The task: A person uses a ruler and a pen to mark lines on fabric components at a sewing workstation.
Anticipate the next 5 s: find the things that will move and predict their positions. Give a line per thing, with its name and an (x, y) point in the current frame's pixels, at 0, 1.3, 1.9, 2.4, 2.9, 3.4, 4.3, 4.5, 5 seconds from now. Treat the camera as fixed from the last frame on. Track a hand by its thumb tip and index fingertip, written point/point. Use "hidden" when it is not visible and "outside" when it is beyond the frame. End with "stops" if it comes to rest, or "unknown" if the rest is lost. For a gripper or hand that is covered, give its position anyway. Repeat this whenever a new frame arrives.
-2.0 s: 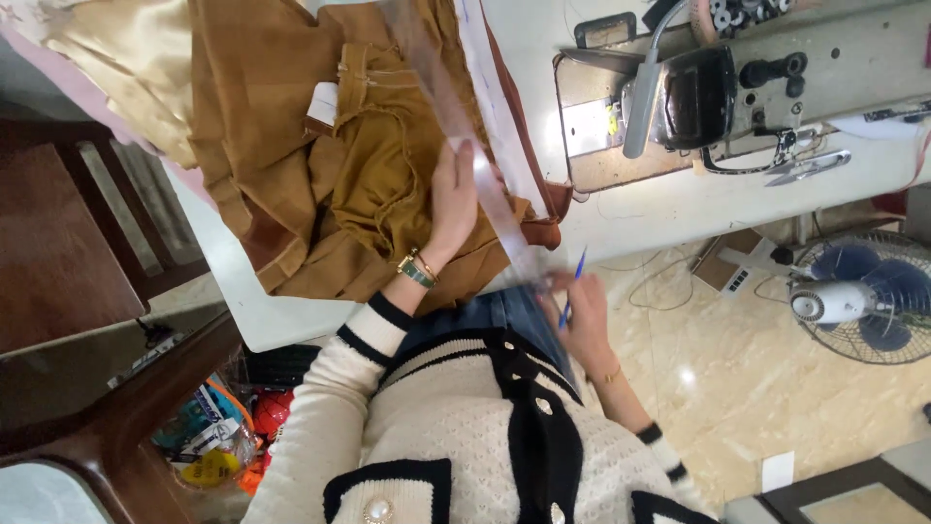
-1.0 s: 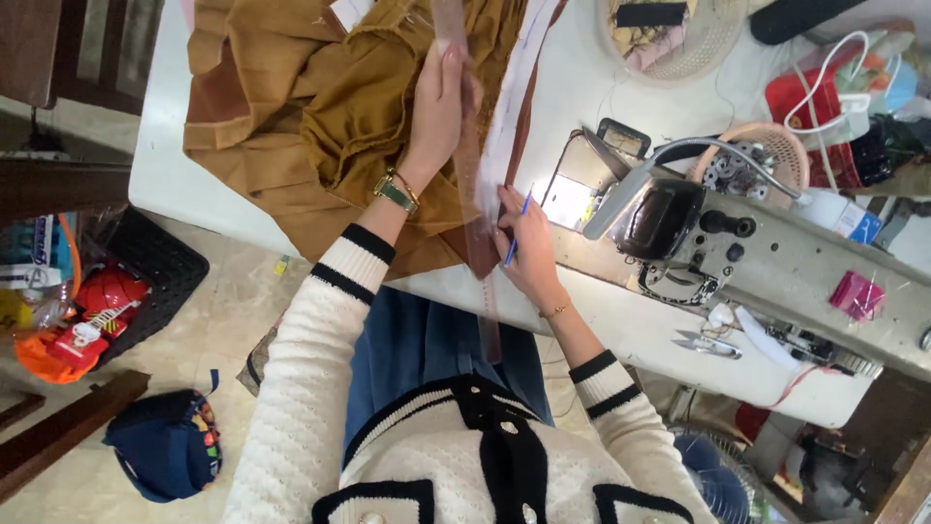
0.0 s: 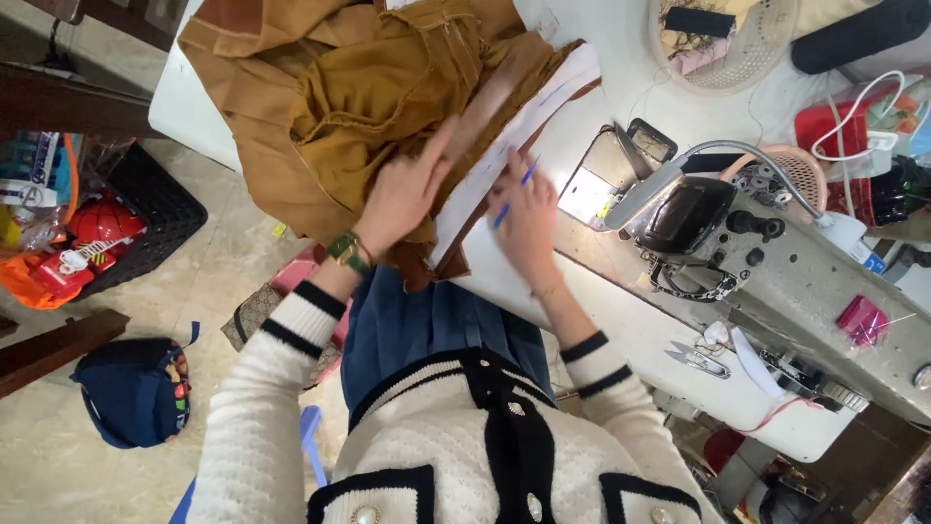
clear plastic ruler: (444, 163) (463, 185) (458, 173) (459, 174) (458, 179) (459, 187) (423, 224) stops
blue pen: (514, 195) (577, 143) (568, 115) (556, 114) (524, 144) (505, 181) (528, 179) (544, 187) (517, 169)
left hand: (446, 166)/(453, 131) (452, 202)/(468, 169) (446, 196)/(462, 161) (450, 198)/(461, 164) (451, 199)/(462, 166) (454, 202)/(463, 170) (411, 244)/(421, 216) stops
right hand: (486, 195)/(493, 190) (577, 134)/(574, 127) (566, 105)/(562, 107) (553, 108)/(550, 112) (517, 137)/(515, 142) (498, 169)/(496, 174) (517, 173)/(506, 171) (531, 172)/(516, 163) (510, 161)/(506, 161)

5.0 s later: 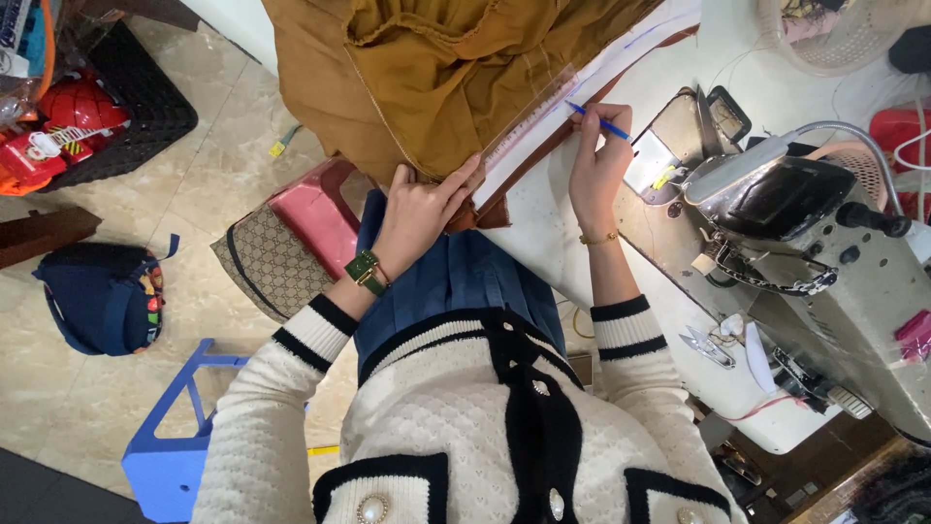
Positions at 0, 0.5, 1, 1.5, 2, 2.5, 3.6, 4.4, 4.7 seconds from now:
clear plastic ruler: (479, 167) (482, 166) (480, 167) (478, 169) (476, 169) (476, 169) (457, 160) (494, 65) (476, 100)
blue pen: (598, 121) (596, 120) (590, 127) (554, 164) (526, 175) (538, 160) (579, 131) (625, 40) (623, 59)
mustard-brown garment with white waistband: (448, 51) (448, 51) (448, 51) (448, 51) (448, 51) (448, 51) (447, 46) outside (478, 13)
left hand: (462, 189)/(480, 158) (463, 189)/(482, 157) (464, 185)/(477, 153) (462, 188)/(480, 158) (462, 190)/(478, 158) (461, 191)/(477, 160) (445, 183)/(446, 150) (490, 76)/(487, 71) (474, 110)/(466, 121)
right hand: (593, 110)/(588, 110) (590, 111)/(584, 111) (585, 117)/(577, 118) (541, 153)/(540, 155) (525, 166)/(521, 168) (526, 156)/(523, 159) (569, 126)/(561, 135) (609, 41)/(609, 52) (600, 62)/(617, 50)

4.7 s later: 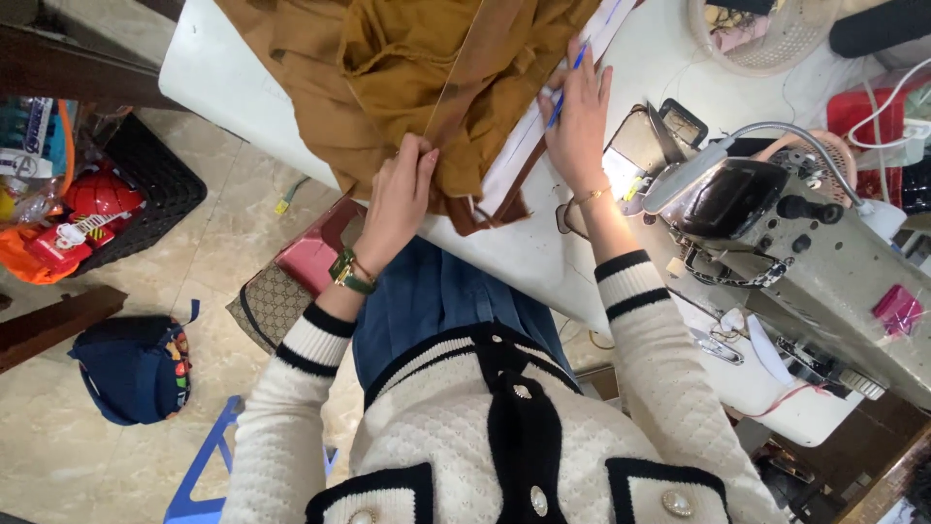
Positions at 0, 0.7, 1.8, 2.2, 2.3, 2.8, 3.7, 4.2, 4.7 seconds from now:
clear plastic ruler: (432, 143) (462, 222) (487, 245) (508, 259) (503, 260) (501, 262) (529, 273) (543, 291) (503, 285)
blue pen: (567, 84) (551, 226) (585, 388) (579, 389) (573, 385) (558, 379) (604, 395) (629, 405) (639, 372)
mustard-brown garment with white waistband: (429, 65) (556, 71) stops
left hand: (431, 152)/(427, 162) (465, 239)/(451, 229) (474, 257)/(452, 244) (492, 263)/(470, 254) (493, 267)/(471, 256) (493, 265)/(470, 255) (522, 278)/(502, 272) (541, 298)/(519, 290) (498, 296)/(478, 298)
right hand: (547, 90)/(559, 78) (533, 224)/(545, 187) (582, 374)/(583, 363) (574, 376)/(569, 363) (570, 372)/(568, 364) (554, 365)/(560, 360) (602, 385)/(605, 372) (633, 393)/(632, 387) (630, 360)/(629, 359)

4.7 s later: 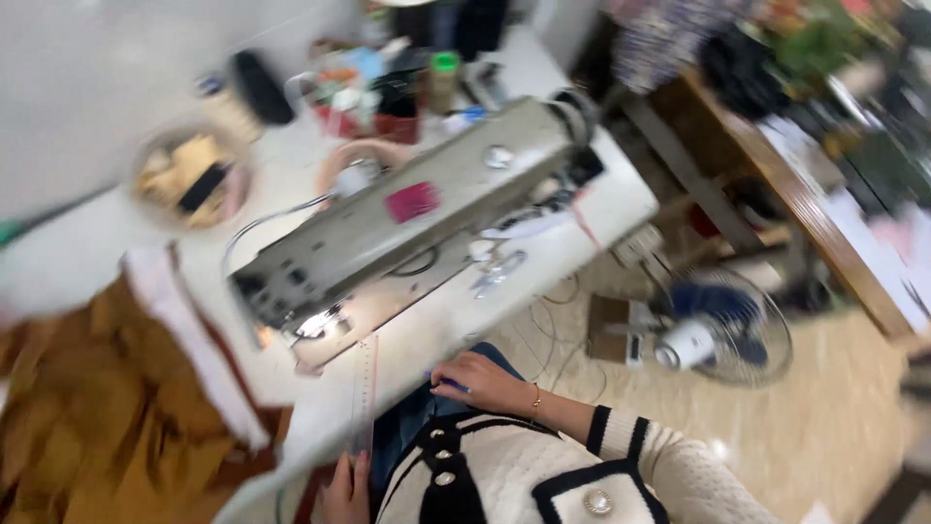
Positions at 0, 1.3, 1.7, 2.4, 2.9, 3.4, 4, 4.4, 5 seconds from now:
clear plastic ruler: (361, 444) (232, 500) (195, 511) (220, 508) (213, 523) outside outside outside outside
blue pen: (452, 384) (268, 441) (263, 464) (275, 449) (284, 465) (300, 454) (296, 459) (299, 459) (280, 450)
mustard-brown garment with white waistband: (116, 415) (119, 464) (111, 468) (131, 458) (122, 472) (124, 473) (121, 485) stops
left hand: (363, 457)/(362, 472) (243, 491)/(202, 483) (218, 481)/(163, 499) (233, 498)/(184, 501) (219, 498)/(161, 514) (248, 519)/(206, 523) outside/(227, 506) (247, 517)/(214, 505) (251, 515)/(223, 500)
right hand: (433, 391)/(438, 387) (268, 463)/(270, 456) (267, 475)/(271, 475) (277, 464)/(290, 462) (284, 482)/(295, 475) (305, 473)/(305, 469) (301, 477)/(304, 474) (301, 474)/(306, 472) (282, 467)/(276, 471)

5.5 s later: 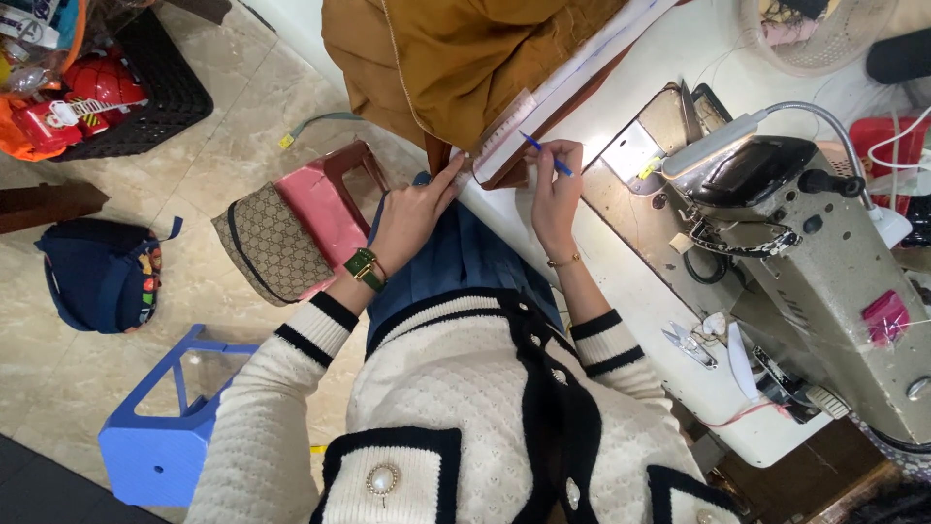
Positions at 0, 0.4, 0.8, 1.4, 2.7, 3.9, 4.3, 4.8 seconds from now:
clear plastic ruler: (436, 196) (439, 196) (437, 199) (438, 196) (468, 102) (451, 175) (439, 175) (441, 187)
blue pen: (547, 154) (542, 147) (525, 158) (519, 172) (546, 233) (487, 216) stops
mustard-brown garment with white waistband: (468, 41) (468, 41) (468, 41) (468, 41) (468, 41) (464, 47) (460, 58) (467, 62)
left hand: (452, 189)/(464, 159) (453, 188)/(464, 158) (452, 186)/(465, 154) (451, 188)/(464, 157) (485, 59)/outside (457, 170)/(456, 122) (458, 173)/(451, 132) (454, 186)/(454, 144)
right hand: (549, 151)/(545, 148) (541, 143)/(538, 142) (520, 158)/(516, 158) (504, 165)/(502, 167) (543, 224)/(528, 210) (485, 207)/(474, 180) (490, 213)/(476, 190) (490, 215)/(477, 191)

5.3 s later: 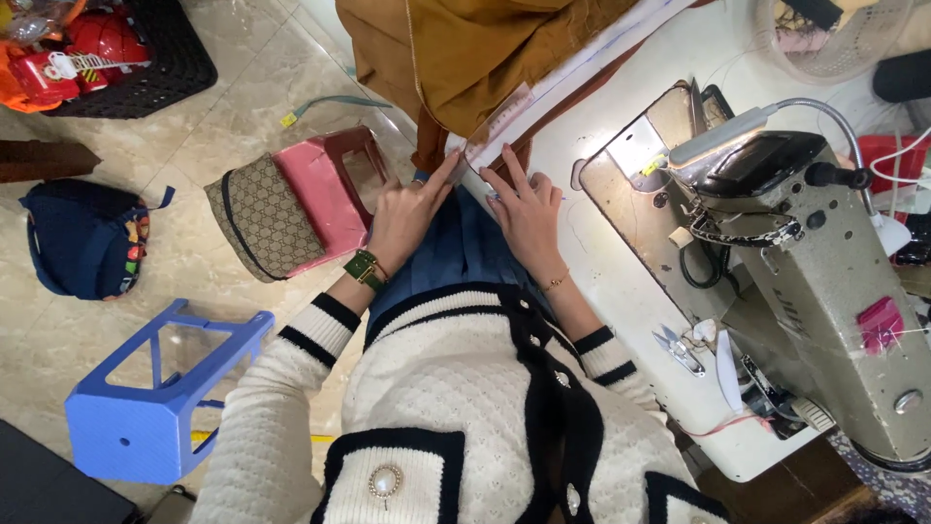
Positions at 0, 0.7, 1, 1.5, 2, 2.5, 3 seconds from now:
clear plastic ruler: (432, 185) (432, 187) (431, 184) (427, 183) (427, 181) (454, 149) (460, 142)
blue pen: (492, 195) (525, 194) (532, 164) (512, 162) (527, 160) (572, 131) (560, 124)
left hand: (446, 185)/(460, 154) (444, 187)/(457, 153) (441, 185)/(456, 152) (439, 184)/(454, 155) (441, 184)/(456, 152) (468, 152)/(484, 119) (470, 151)/(486, 119)
right hand: (492, 195)/(480, 170) (569, 185)/(525, 171) (532, 146)/(529, 161) (509, 149)/(508, 159) (531, 150)/(523, 153) (573, 121)/(570, 123) (557, 114)/(555, 114)

